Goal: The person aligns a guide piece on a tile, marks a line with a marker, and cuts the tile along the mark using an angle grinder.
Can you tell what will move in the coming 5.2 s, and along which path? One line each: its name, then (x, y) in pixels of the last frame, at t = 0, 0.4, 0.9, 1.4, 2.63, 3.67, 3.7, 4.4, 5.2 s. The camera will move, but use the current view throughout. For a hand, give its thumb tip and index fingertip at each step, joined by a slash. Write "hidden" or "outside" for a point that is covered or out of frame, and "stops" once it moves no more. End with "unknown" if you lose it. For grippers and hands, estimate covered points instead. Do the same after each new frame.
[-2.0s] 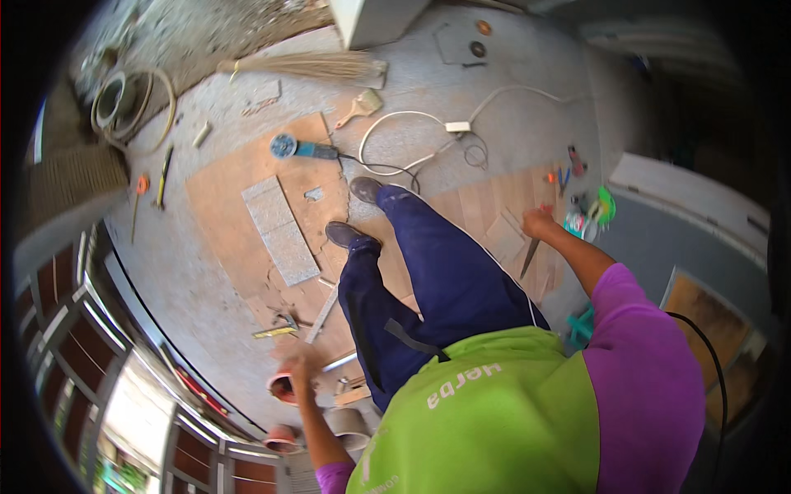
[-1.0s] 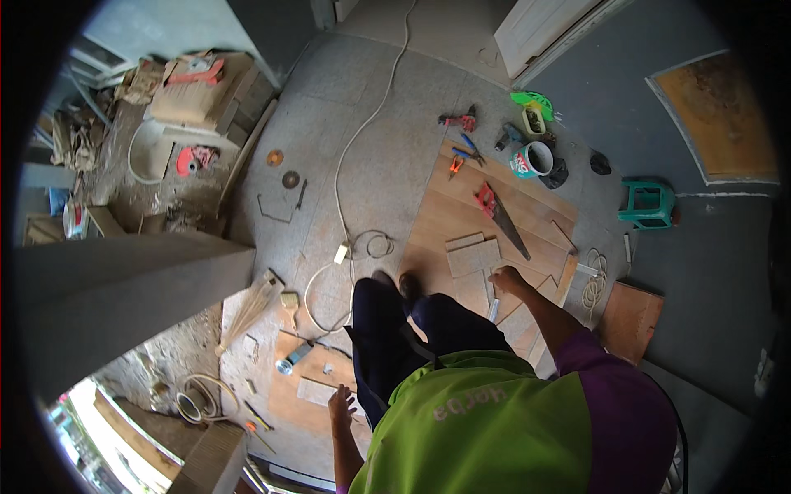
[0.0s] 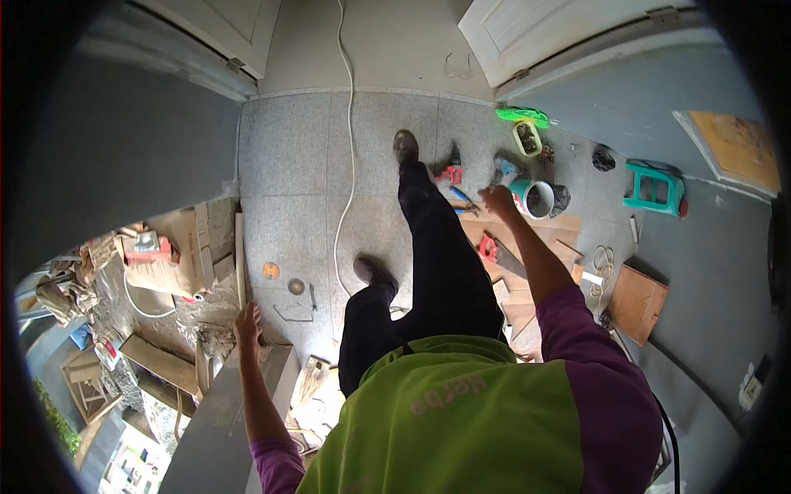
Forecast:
clear safety glasses: (459, 67) (459, 67) (444, 65) (296, 141) hidden hidden hidden hidden hidden
left hand: (252, 301)/(259, 307) (322, 308)/(324, 312) (377, 205)/(379, 205) (322, 207)/(328, 209) outside outside outside (448, 483)/(450, 476) (381, 419)/(385, 413)
right hand: (477, 192)/(483, 199) (480, 106)/(482, 103) (468, 71)/(470, 71) (339, 114)/(334, 114) outside outside outside/(391, 490) (384, 421)/(380, 414) (361, 391)/(349, 385)

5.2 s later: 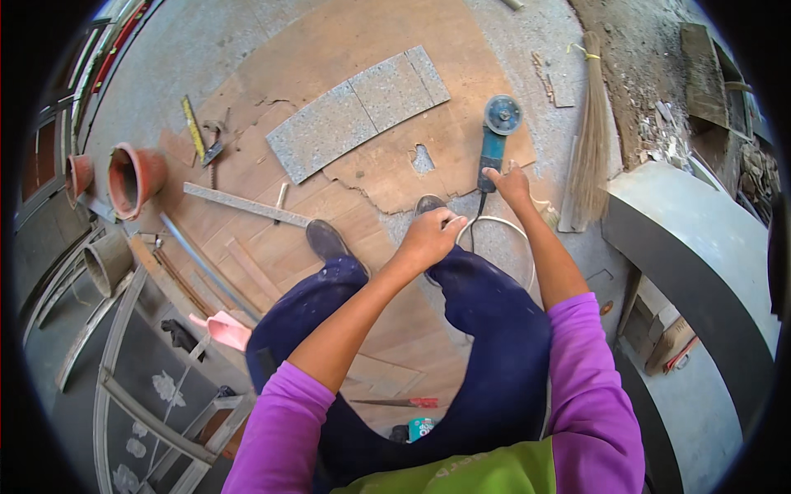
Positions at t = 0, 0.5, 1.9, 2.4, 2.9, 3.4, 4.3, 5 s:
teal angle grinder: (496, 142) (494, 143) (494, 137) (489, 124) (476, 128) (468, 128) stops
left hand: (461, 219)/(451, 226) (502, 196)/(490, 174) (498, 173)/(499, 168) (498, 175)/(478, 152) (399, 100)/(372, 60) (393, 112)/(368, 62) stops
right hand: (482, 170)/(505, 164) (486, 148)/(493, 151) (528, 122)/(490, 111) (476, 133)/(485, 129) (472, 146)/(481, 140) (464, 147)/(477, 140) stops

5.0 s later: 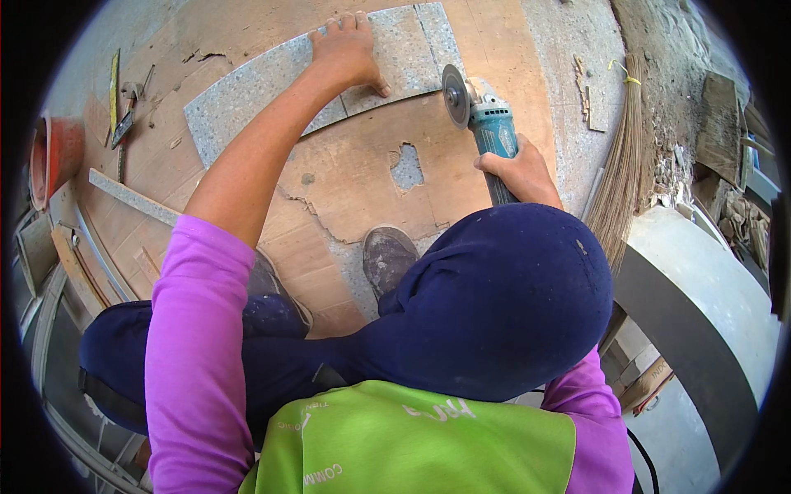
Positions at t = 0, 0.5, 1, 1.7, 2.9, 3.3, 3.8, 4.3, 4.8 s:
teal angle grinder: (492, 133) (493, 132) (491, 132) (491, 130) (492, 128) (492, 125) (492, 122) (491, 118) (489, 115)
right hand: (482, 161)/(501, 153) (484, 161)/(504, 152) (485, 162)/(503, 152) (483, 160)/(502, 150) (485, 158)/(503, 147) (484, 155)/(503, 144) (484, 151)/(503, 142) (482, 147)/(502, 138) (481, 143)/(501, 135)

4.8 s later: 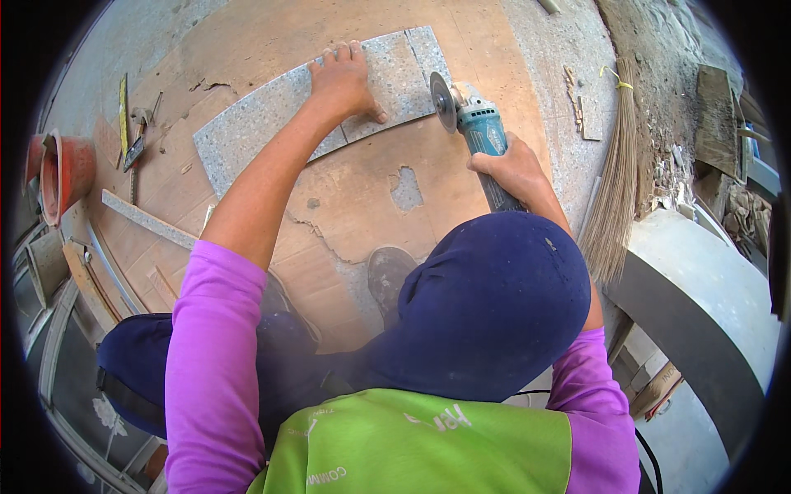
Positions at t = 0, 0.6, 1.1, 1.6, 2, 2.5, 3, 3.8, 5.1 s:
teal angle grinder: (482, 135) (482, 130) (480, 128) (480, 125) (480, 123) (478, 120) (476, 115) (475, 108) (471, 96)
right hand: (475, 163)/(496, 153) (475, 158)/(494, 149) (472, 156)/(491, 144) (472, 152)/(491, 142) (471, 150)/(491, 140) (470, 145)/(490, 138) (469, 140)/(486, 135) (467, 133)/(486, 127) (463, 121)/(479, 116)

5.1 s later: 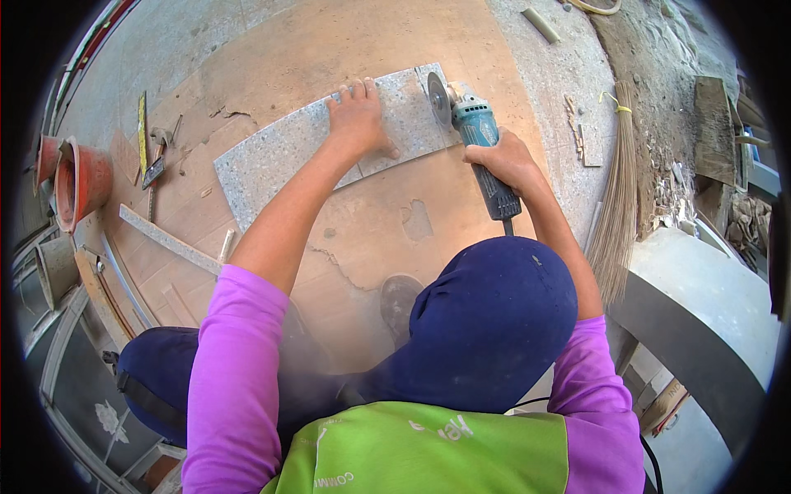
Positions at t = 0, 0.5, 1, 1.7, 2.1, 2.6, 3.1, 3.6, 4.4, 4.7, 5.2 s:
teal angle grinder: (477, 131) (478, 127) (475, 126) (474, 118) (473, 115) (472, 112) (470, 107) (468, 101) (469, 95) (497, 141) (494, 176)
right hand: (470, 156)/(485, 150) (470, 152)/(485, 146) (468, 150)/(484, 143) (466, 143)/(487, 137) (466, 140)/(485, 134) (464, 134)/(482, 131) (462, 131)/(480, 128) (460, 123)/(477, 130) (461, 119)/(478, 121) (490, 166)/(508, 157) (493, 209)/(507, 199)

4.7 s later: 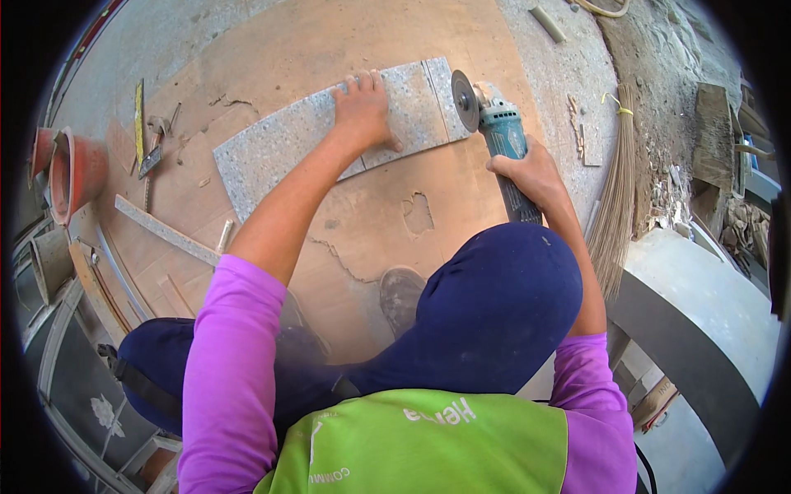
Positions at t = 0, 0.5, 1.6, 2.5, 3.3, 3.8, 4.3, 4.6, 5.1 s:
teal angle grinder: (503, 138) (499, 173) (494, 170) (565, 167) (580, 158) (591, 152) (507, 180) (499, 182) (495, 183)
left hand: (396, 145)/(374, 70) (395, 145)/(374, 70) (395, 145)/(375, 71) (406, 133)/(404, 89) (506, 335)/(519, 300) (504, 303)/(493, 287) (387, 135)/(371, 73) (381, 147)/(365, 77) (379, 149)/(366, 79)
right hand: (495, 163)/(512, 154) (497, 204)/(510, 195) (491, 201)/(505, 192) (552, 180)/(563, 170) unknown

